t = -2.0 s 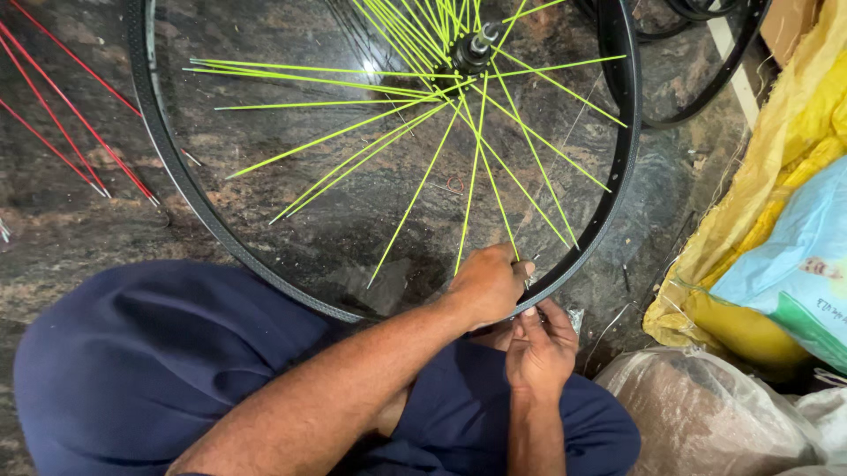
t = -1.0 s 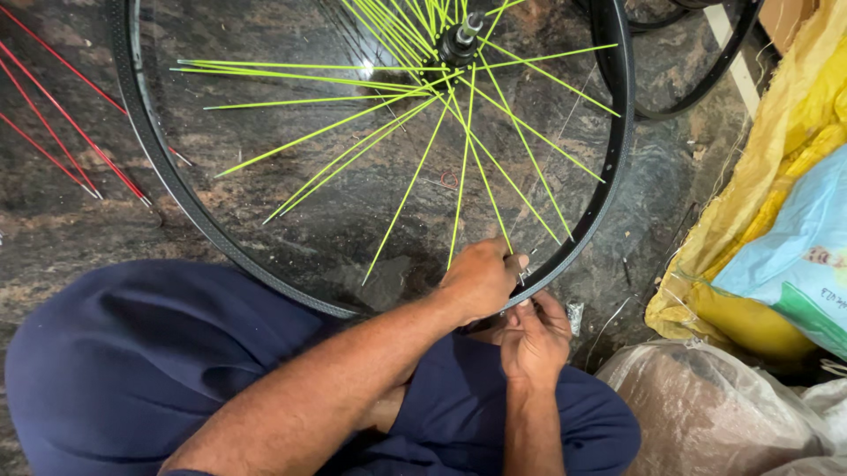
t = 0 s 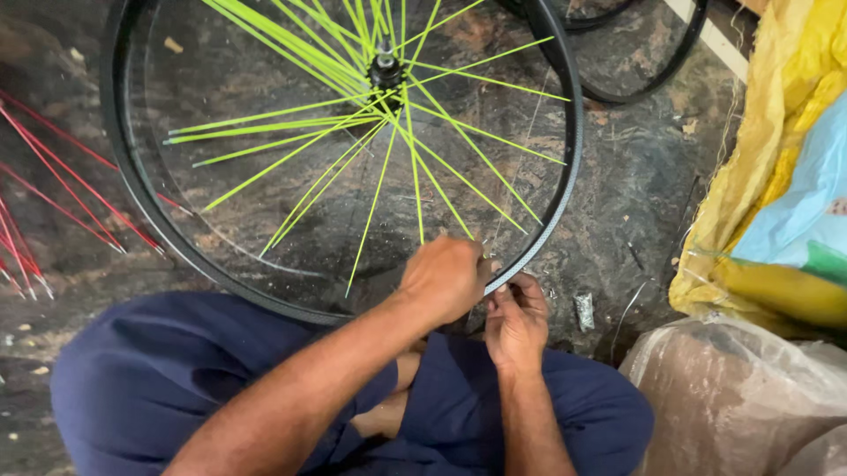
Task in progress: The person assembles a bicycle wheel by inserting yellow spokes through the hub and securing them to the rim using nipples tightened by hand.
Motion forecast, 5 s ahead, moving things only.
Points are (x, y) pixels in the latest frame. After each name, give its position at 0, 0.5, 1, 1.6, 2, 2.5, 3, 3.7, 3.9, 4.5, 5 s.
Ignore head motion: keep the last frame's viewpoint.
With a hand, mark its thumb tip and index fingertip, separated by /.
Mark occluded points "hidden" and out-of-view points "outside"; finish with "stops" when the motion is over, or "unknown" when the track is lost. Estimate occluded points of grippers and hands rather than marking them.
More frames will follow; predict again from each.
black bicycle wheel with yellow spokes: (344, 111) (355, 109) (367, 127) (366, 124) (365, 121) (365, 110) (373, 100) (372, 99) (370, 99) (371, 110) (358, 104)
handful of silver spoke nipples: hidden (490, 287) (488, 286) (461, 273) (470, 274) (473, 277) (474, 274) hidden hidden hidden hidden
left hand: (490, 267)/(473, 269) (474, 272)/(483, 250) (468, 275)/(473, 258) (459, 266)/(466, 251) (464, 259)/(472, 243) (467, 257)/(473, 240) (462, 258)/(470, 243) stops
right hand: (501, 285)/(508, 277) (471, 277)/(476, 271) (469, 277)/(477, 270) (446, 265)/(455, 256) (454, 268)/(462, 257) (454, 269)/(465, 260) (460, 276)/(466, 260) (464, 278)/(463, 267) (462, 273)/(461, 264) stops

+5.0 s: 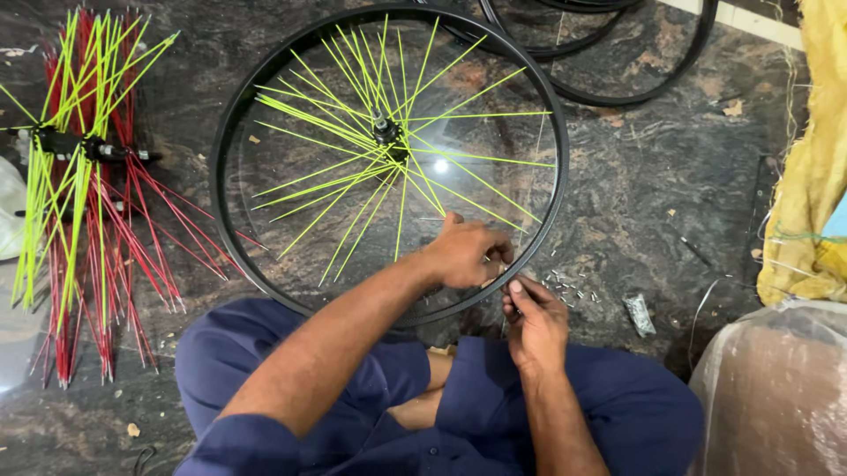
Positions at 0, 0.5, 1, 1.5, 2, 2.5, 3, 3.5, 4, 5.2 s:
black bicycle wheel with yellow spokes: (389, 163) (389, 164) (368, 175) (363, 172) (362, 171) (362, 174) (361, 169) (360, 169) (354, 164) (384, 144)
handful of silver spoke nipples: hidden hidden hidden hidden hidden (530, 296) hidden hidden hidden (509, 267)
left hand: (495, 273)/(505, 259) (441, 277)/(444, 280) (481, 264)/(486, 270) (494, 253)/(493, 262) (491, 254)/(490, 263) (490, 257)/(491, 266) (488, 254)/(490, 262) (487, 253)/(488, 262) (484, 252)/(485, 261) (473, 213)/(458, 207)
right hand: (514, 287)/(513, 277) (516, 287)/(522, 280) (514, 296)/(516, 286) (517, 290)/(522, 276) (512, 289)/(519, 279) (512, 289)/(519, 279) (507, 285)/(514, 274) (506, 286)/(515, 276) (508, 283)/(515, 273) (491, 258)/(493, 253)

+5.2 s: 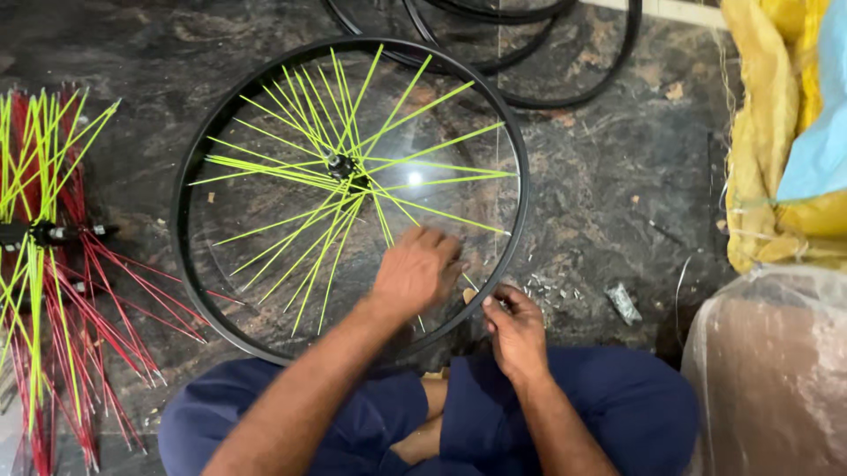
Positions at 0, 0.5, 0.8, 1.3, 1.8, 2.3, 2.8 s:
black bicycle wheel with yellow spokes: (351, 198) (360, 201) (360, 207) (356, 211) (354, 213) (358, 215) (353, 220)
left hand: (458, 259)/(440, 253) (482, 293)/(485, 273) (472, 291)/(475, 270) (465, 296)/(474, 274) (465, 296)/(474, 277) (473, 290)/(480, 274) (471, 290)/(479, 269)

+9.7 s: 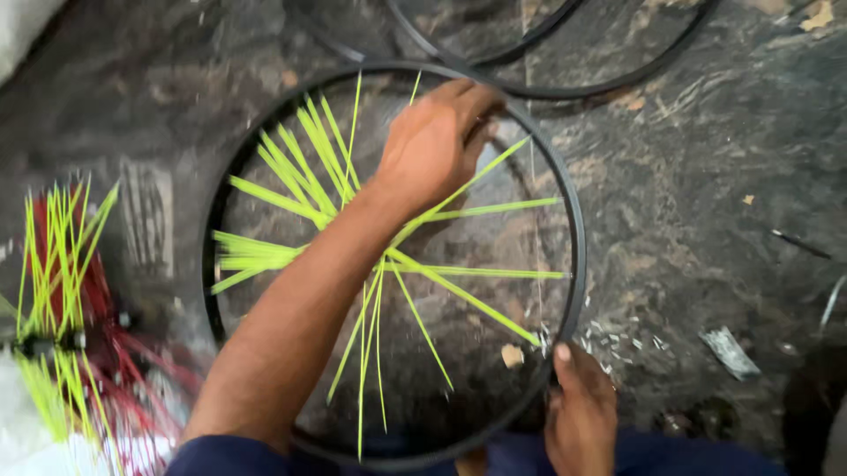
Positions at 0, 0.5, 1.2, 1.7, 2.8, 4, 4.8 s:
black bicycle wheel with yellow spokes: (393, 262) (389, 308) (402, 298) (409, 322) (365, 312) (364, 324) (361, 308)
left hand: (485, 135)/(486, 115) (450, 380)/(398, 343) (468, 302)/(454, 288) (394, 398)/(381, 384) (312, 295)/(324, 277) (421, 401)/(430, 408) (434, 392)/(443, 389)
right hand: (563, 362)/(557, 354) (554, 387)/(552, 378) (562, 399)/(559, 387) (580, 386)/(583, 378) (486, 442)/(476, 449) (474, 437)/(470, 435) (475, 439)/(480, 442)

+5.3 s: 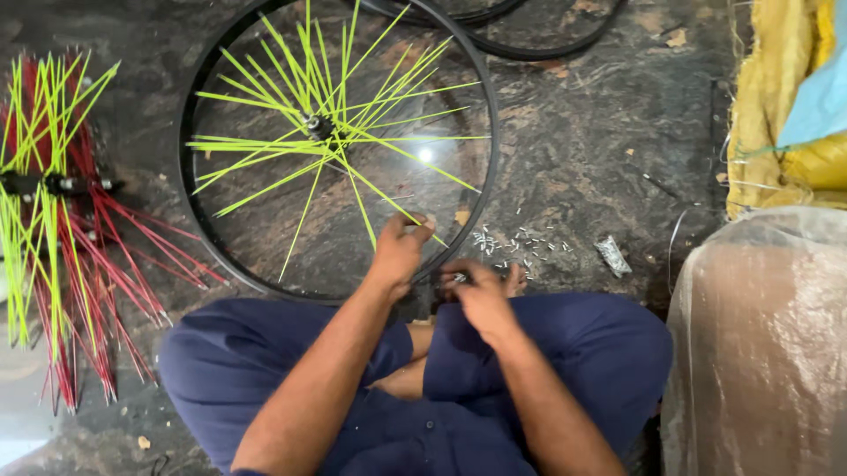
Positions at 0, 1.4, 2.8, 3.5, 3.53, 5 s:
black bicycle wheel with yellow spokes: (337, 143) (325, 166) (326, 168) (323, 154) (326, 154) (328, 142)
handful of silver spoke nipples: (459, 279) hidden hidden (473, 252) (473, 252) hidden
left hand: (430, 228)/(425, 226) (448, 226)/(446, 233) (447, 235)/(448, 232) (453, 240)/(451, 221) (452, 236)/(452, 219) (445, 222)/(451, 216)
right hand: (447, 282)/(443, 272) (488, 259)/(491, 249) (485, 255)/(487, 242) (450, 252)/(456, 242) (450, 252)/(456, 242) (468, 240)/(466, 236)

